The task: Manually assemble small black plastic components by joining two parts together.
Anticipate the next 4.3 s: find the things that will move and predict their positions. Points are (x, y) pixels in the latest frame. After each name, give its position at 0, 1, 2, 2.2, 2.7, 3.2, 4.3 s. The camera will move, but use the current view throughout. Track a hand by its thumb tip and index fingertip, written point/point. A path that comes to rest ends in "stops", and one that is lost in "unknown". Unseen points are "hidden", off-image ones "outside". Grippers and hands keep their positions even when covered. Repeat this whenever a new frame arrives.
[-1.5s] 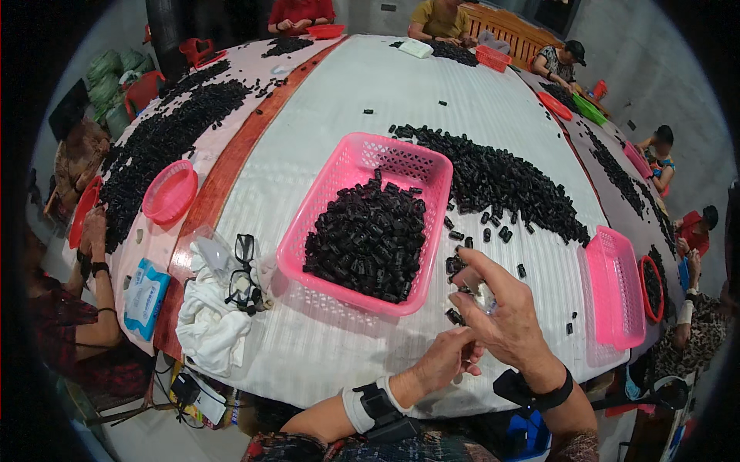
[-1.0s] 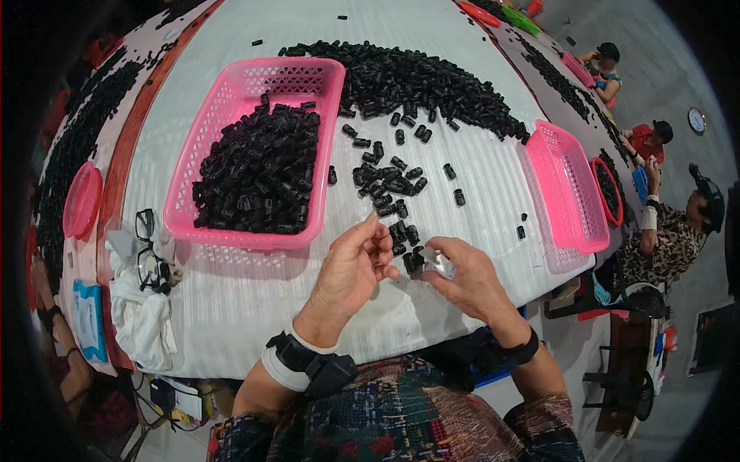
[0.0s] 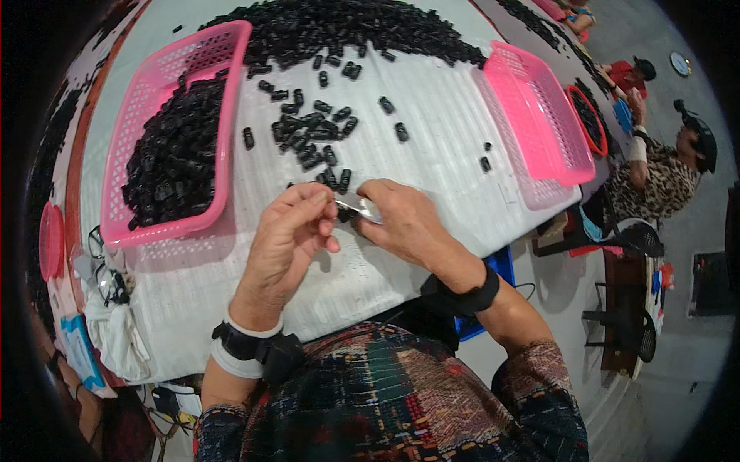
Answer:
small metal blade with taped handle: (362, 208) (395, 187) (420, 207) (419, 194) (402, 217) (408, 238) (408, 222)
small black plastic component: (346, 214) (347, 189) (384, 181) (381, 169) (366, 159) (372, 168) (374, 178)
left hand: (318, 194)/(328, 195) (332, 176)/(357, 178) (361, 175)/(384, 185) (363, 163)/(386, 174) (346, 153)/(375, 159) (355, 171)/(380, 171) (359, 171)/(377, 171)
right hand: (364, 220)/(364, 196) (359, 203)/(361, 176) (385, 200)/(389, 152) (377, 195)/(383, 138) (381, 197)/(380, 141) (382, 205)/(382, 168) (379, 211)/(384, 161)

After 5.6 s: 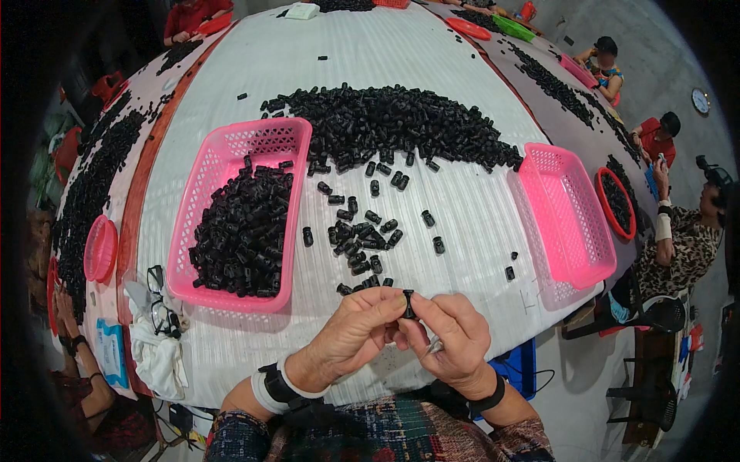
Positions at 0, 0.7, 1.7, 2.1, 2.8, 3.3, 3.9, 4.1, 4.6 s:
small metal blade with taped handle: (435, 345) (449, 327) (446, 324) (441, 337) (432, 352) (430, 355) (418, 311) (417, 311) hidden
small black plastic component: (408, 305) (423, 303) (410, 303) (408, 307) (408, 311) (408, 309) (413, 322) (413, 322) (409, 311)
left hand: (398, 299)/(414, 304) (412, 301)/(421, 304) (400, 297)/(419, 301) (398, 299)/(415, 306) (397, 301)/(412, 307) (397, 300)/(411, 306) (405, 310)/(410, 321) (404, 311)/(413, 320) (402, 297)/(409, 310)
right hand: (406, 324)/(419, 297) (413, 323)/(428, 289) (408, 323)/(415, 289) (406, 324)/(415, 296) (405, 331)/(415, 313) (403, 329)/(415, 322) (426, 308)/(424, 313) (424, 309)/(424, 315) (427, 322)/(430, 326)

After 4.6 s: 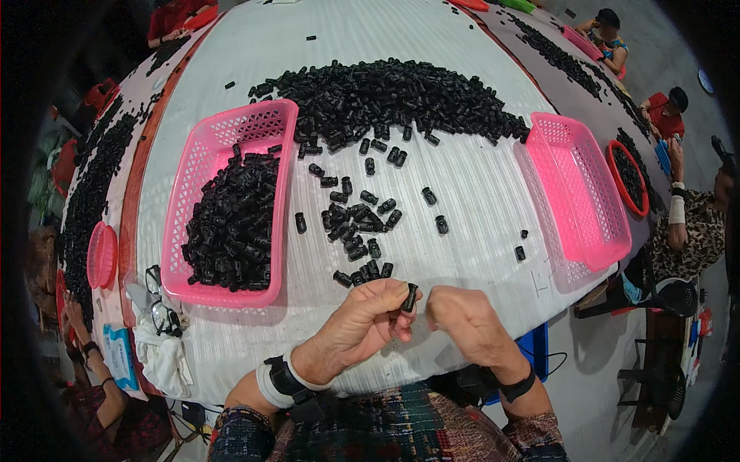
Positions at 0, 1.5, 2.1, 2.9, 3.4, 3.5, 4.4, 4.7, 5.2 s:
small metal blade with taped handle: hidden (398, 314) (381, 302) (429, 327) (427, 355) (423, 357) (450, 319) (443, 331) (432, 347)
small black plastic component: hidden (379, 298) (388, 292) (403, 284) (400, 299) (402, 299) stops
left hand: (401, 284)/(410, 298) (207, 202)/(238, 194) (286, 217)/(305, 216) (385, 279)/(401, 274) (385, 295)/(402, 289) (385, 295)/(402, 289) (393, 292)/(416, 296) (394, 291)/(414, 296) (393, 294)/(408, 297)
right hand: (429, 311)/(432, 315) (403, 320)/(409, 308) (391, 311)/(401, 301) (402, 312)/(410, 274) (406, 323)/(407, 303) (407, 323)/(407, 306) (404, 322)/(411, 280) (405, 316)/(417, 281) (409, 323)/(413, 296)

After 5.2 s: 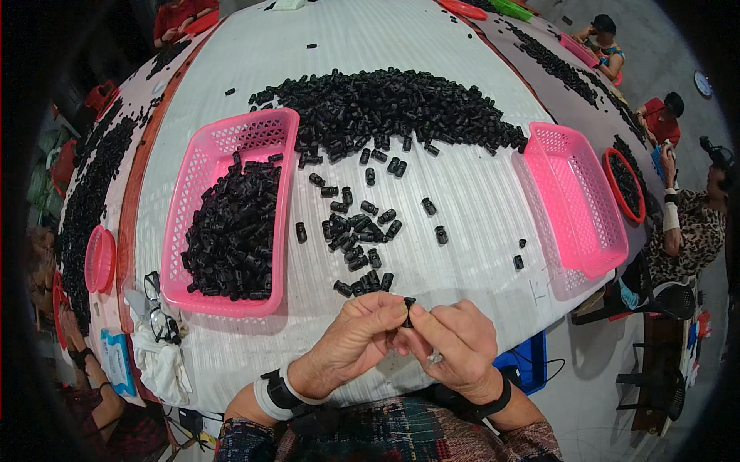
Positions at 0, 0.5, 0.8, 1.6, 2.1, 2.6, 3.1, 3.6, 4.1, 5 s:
small metal blade with taped handle: (435, 357) (434, 376) (436, 377) (450, 372) (448, 371) (429, 334) (422, 326) (417, 324) (421, 314) (461, 325)
small black plastic component: (408, 312) (411, 321) (415, 323) (422, 332) (421, 331) (418, 333) (417, 335) (412, 327) (412, 325) (407, 310)
left hand: (396, 305)/(410, 308) (397, 313)/(411, 311) (402, 315)/(415, 313) (410, 326)/(424, 325) (407, 327)/(420, 328) (411, 324)/(421, 332) (410, 324)/(421, 331) (408, 313)/(416, 322) (407, 311)/(416, 323) (399, 301)/(409, 309)
right hand: (412, 333)/(417, 307) (411, 345)/(418, 323) (408, 352)/(421, 329) (409, 353)/(431, 338) (411, 351)/(430, 340) (435, 326)/(438, 328) (427, 323)/(434, 325) (422, 323)/(431, 325) (426, 312)/(432, 316) (433, 319)/(440, 301)

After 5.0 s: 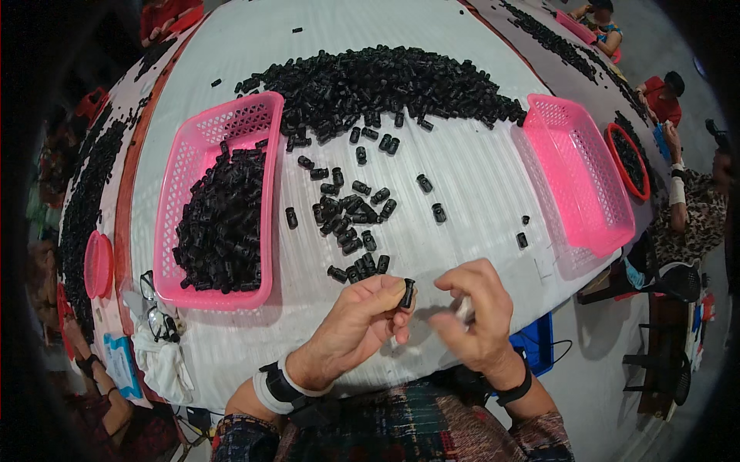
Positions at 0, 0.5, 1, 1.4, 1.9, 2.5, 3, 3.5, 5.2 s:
small metal blade with taped handle: (464, 310) (429, 349) (435, 357) (432, 319) (425, 307) (429, 326) (433, 343) (431, 338) (417, 295)
small black plastic component: (407, 293) (413, 297) (415, 305) (420, 316) (421, 321) (419, 303) (421, 298) (413, 291) (411, 309)
left hand: (397, 285)/(409, 293) (399, 289)/(412, 297) (403, 296)/(416, 305) (409, 306)/(419, 314) (411, 309)/(421, 316) (410, 292)/(417, 301) (410, 289)/(421, 297) (400, 284)/(417, 294) (400, 295)/(410, 305)
right hand: (434, 304)/(441, 284) (415, 318)/(422, 300) (417, 329)/(423, 312) (439, 312)/(442, 310) (431, 308)/(441, 312) (445, 309)/(448, 310) (431, 324)/(431, 296) (421, 314)/(421, 297) (424, 295)/(433, 298)

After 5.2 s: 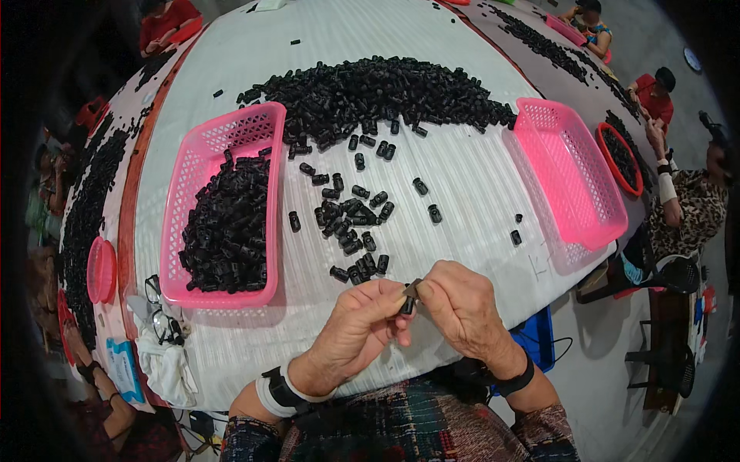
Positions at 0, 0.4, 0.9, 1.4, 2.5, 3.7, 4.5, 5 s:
small metal blade with taped handle: (413, 289) (409, 298) (419, 320) (415, 323) (390, 269) (407, 327) (401, 341) (420, 307)
small black plastic component: (408, 303) (409, 294) (414, 287) (397, 277) hidden hidden hidden hidden
small black plastic component: hidden hidden hidden hidden hidden (359, 275) (365, 279) (388, 276)
left hand: (397, 289)/(407, 298) (399, 289)/(410, 292) (399, 276)/(412, 288) (383, 271)/(398, 280) (243, 204)/(265, 195) (339, 267)/(370, 266) (349, 271)/(377, 269) (360, 259)/(393, 263)
right hand: (420, 288)/(428, 292) (416, 294)/(425, 297) (413, 307)/(425, 279) (414, 309)/(406, 285) (395, 277)/(400, 260) (370, 303)/(365, 254) (378, 310)/(373, 284) (391, 305)/(384, 248)

